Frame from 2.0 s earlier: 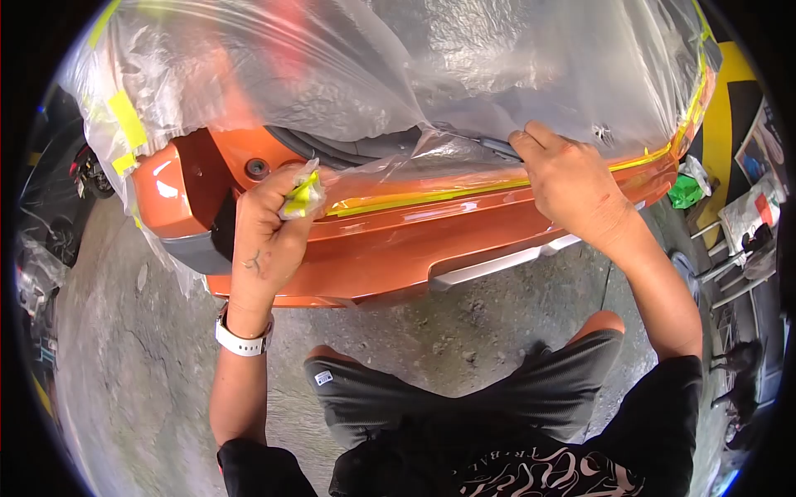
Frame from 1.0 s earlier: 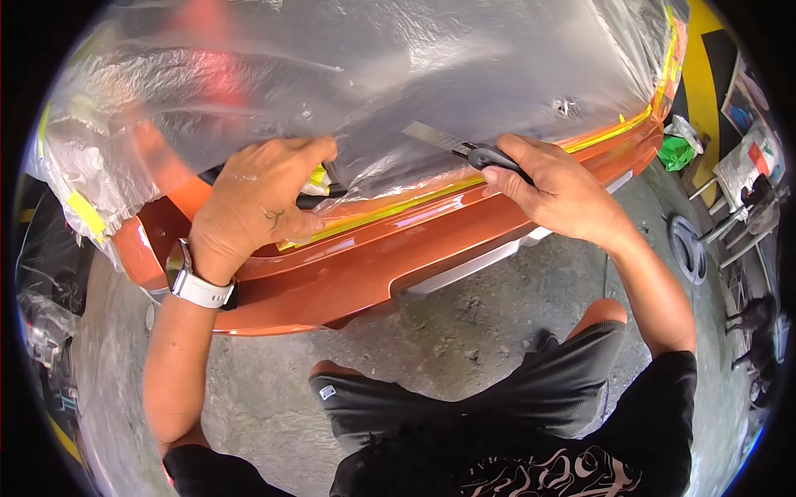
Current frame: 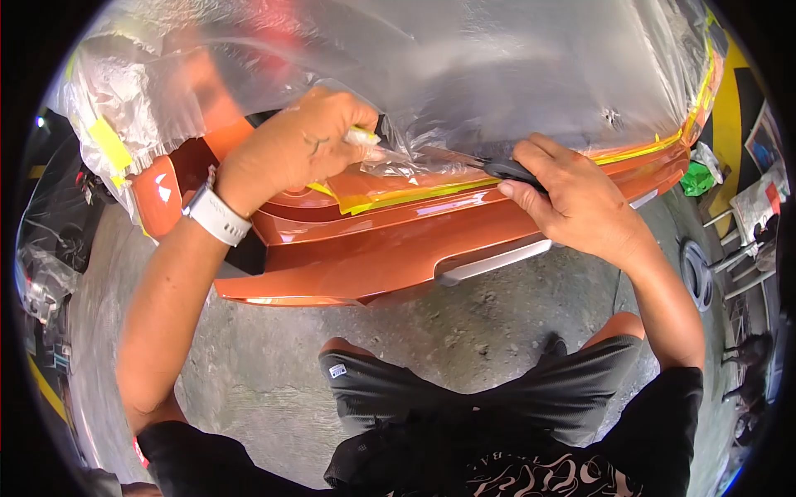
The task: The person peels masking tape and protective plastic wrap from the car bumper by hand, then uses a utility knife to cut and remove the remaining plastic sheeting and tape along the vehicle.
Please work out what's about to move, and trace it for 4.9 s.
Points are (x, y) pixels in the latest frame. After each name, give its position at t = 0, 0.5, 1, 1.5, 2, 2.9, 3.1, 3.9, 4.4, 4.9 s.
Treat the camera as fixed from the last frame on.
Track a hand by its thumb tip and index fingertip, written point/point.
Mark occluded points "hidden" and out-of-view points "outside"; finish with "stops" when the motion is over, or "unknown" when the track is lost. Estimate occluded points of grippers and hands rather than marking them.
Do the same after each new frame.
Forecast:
black utility knife: (495, 166) (510, 160) (526, 157) (499, 163) (472, 158) (579, 128) (596, 131) (654, 162) (657, 186) (632, 104)
wad of yellow masking tape and plastic: (362, 139) (361, 122) (379, 111) (391, 136) (388, 140) (382, 142) (380, 141) (407, 174) (511, 44) (629, 73)
left hand: (378, 149)/(354, 136) (363, 147)/(361, 122) (399, 144)/(401, 112) (403, 170)/(431, 123) (393, 165)/(428, 125) (391, 166)/(428, 111) (390, 167)/(424, 109) (393, 165)/(405, 151) (520, 81)/(510, 72) outside
right hand: (509, 187)/(523, 165) (519, 180)/(534, 162) (541, 177)/(544, 154) (542, 188)/(533, 161) (520, 181)/(508, 160) (607, 150)/(597, 132) (621, 152)/(613, 132) (664, 182)/(665, 166) (643, 210)/(644, 197) (607, 103)/(611, 99)

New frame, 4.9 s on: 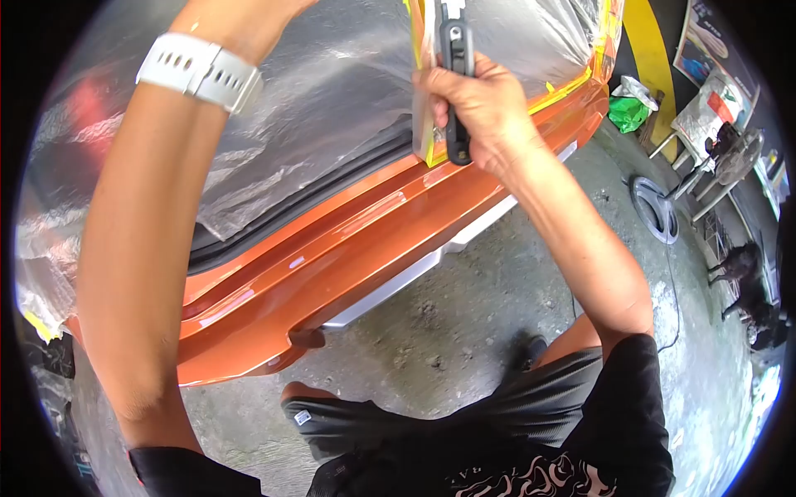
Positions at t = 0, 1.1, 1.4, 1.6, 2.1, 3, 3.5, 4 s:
black utility knife: (456, 62) (480, 63) (427, 75) (438, 53) (445, 52) (516, 91) (489, 87) (550, 77)
wad of yellow masking tape and plastic: (420, 25) (443, 76) (452, 42) (435, 61) (469, 85) (452, 86) (477, 75) (481, 60)
left hand: outside (434, 41)/(440, 55) outside/(449, 19) (413, 10)/(424, 30) (486, 70)/(474, 81) (462, 105)/(468, 60) (490, 106)/(495, 62) (491, 89)/(498, 39)
right hand: (416, 78)/(424, 70) (489, 74)/(479, 52) (448, 87)/(434, 73) (462, 78)/(439, 60) (461, 64)/(450, 55) (531, 97)/(529, 86) (518, 92)/(507, 82) (566, 81)/(559, 72)

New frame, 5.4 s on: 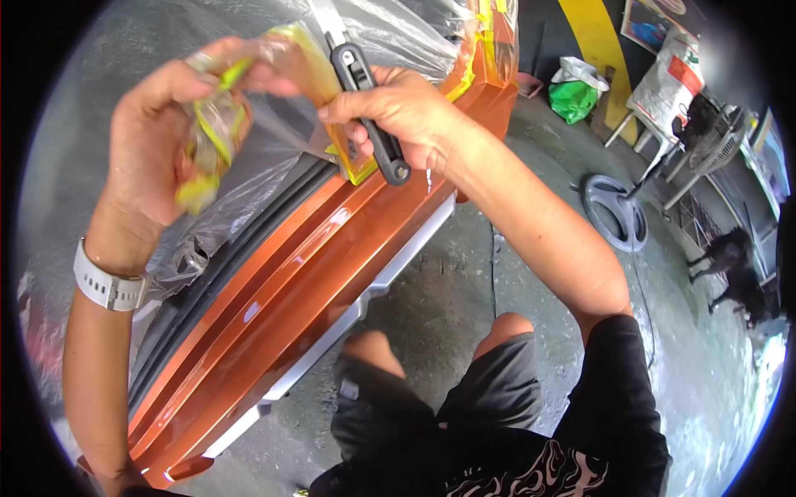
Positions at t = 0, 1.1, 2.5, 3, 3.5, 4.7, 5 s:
black utility knife: (358, 84) (381, 99) (325, 155) (409, 104) (338, 93) (411, 27) (444, 12)
wad of yellow masking tape and plastic: (226, 106) (315, 205) (292, 161) (288, 154) (314, 125) outside (395, 18)
left hand: (205, 72)/(259, 57) (326, 204)/(318, 195) (300, 154)/(298, 149) (299, 137)/(288, 130) (322, 85)/(319, 124) outside outside
right hand: (322, 119)/(334, 107) (406, 103)/(397, 89) (369, 151)/(357, 138) (436, 102)/(424, 93) (347, 99)/(329, 78) (417, 54)/(394, 52) (444, 31)/(417, 25)

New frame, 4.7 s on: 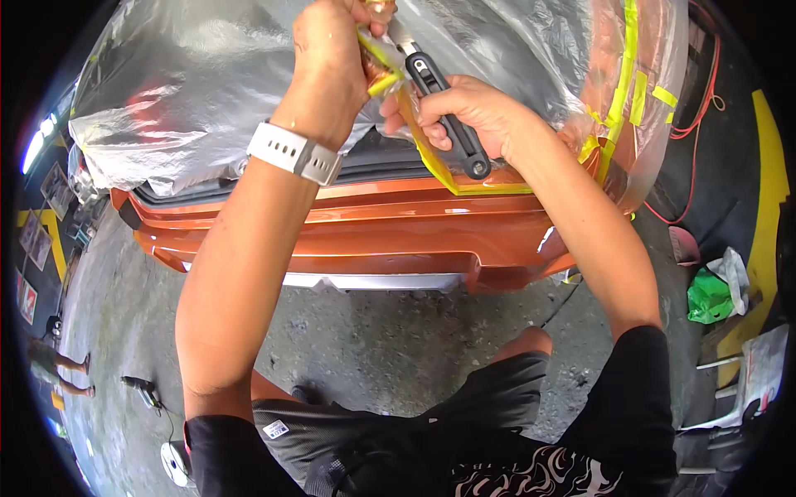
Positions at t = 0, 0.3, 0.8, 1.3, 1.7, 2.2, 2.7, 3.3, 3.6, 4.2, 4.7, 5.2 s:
black utility knife: (433, 89) (490, 82) (508, 98) (380, 94) (377, 111) (444, 58) (384, 95) (382, 66) (471, 97) (407, 160) (480, 161) (545, 155)
wad of yellow masking tape and plastic: (379, 52) (383, 79) (380, 133) (355, 155) (344, 139) (361, 97) (311, 179) (373, 146) (367, 154) (361, 170) (364, 169) (371, 154)
left hand: (359, 6)/outside (381, 42)/(392, 52) (384, 134)/(381, 107) (352, 142)/(353, 105) (344, 137)/(348, 112) (336, 147)/(322, 119) (276, 134)/(283, 154) (395, 159)/(383, 121) (377, 175)/(400, 126) (365, 190)/(390, 130) (368, 185)/(397, 122) (382, 172)/(399, 97)
right hand: (417, 121)/(402, 111) (463, 105)/(447, 89) (487, 127)/(484, 105) (347, 133)/(361, 124) (358, 155)/(368, 133) (396, 85)/(409, 83) (362, 132)/(388, 74) (361, 93)/(373, 85) (466, 116)/(476, 94) (435, 171)/(432, 156) (501, 172)/(505, 162) (565, 177)/(565, 164)

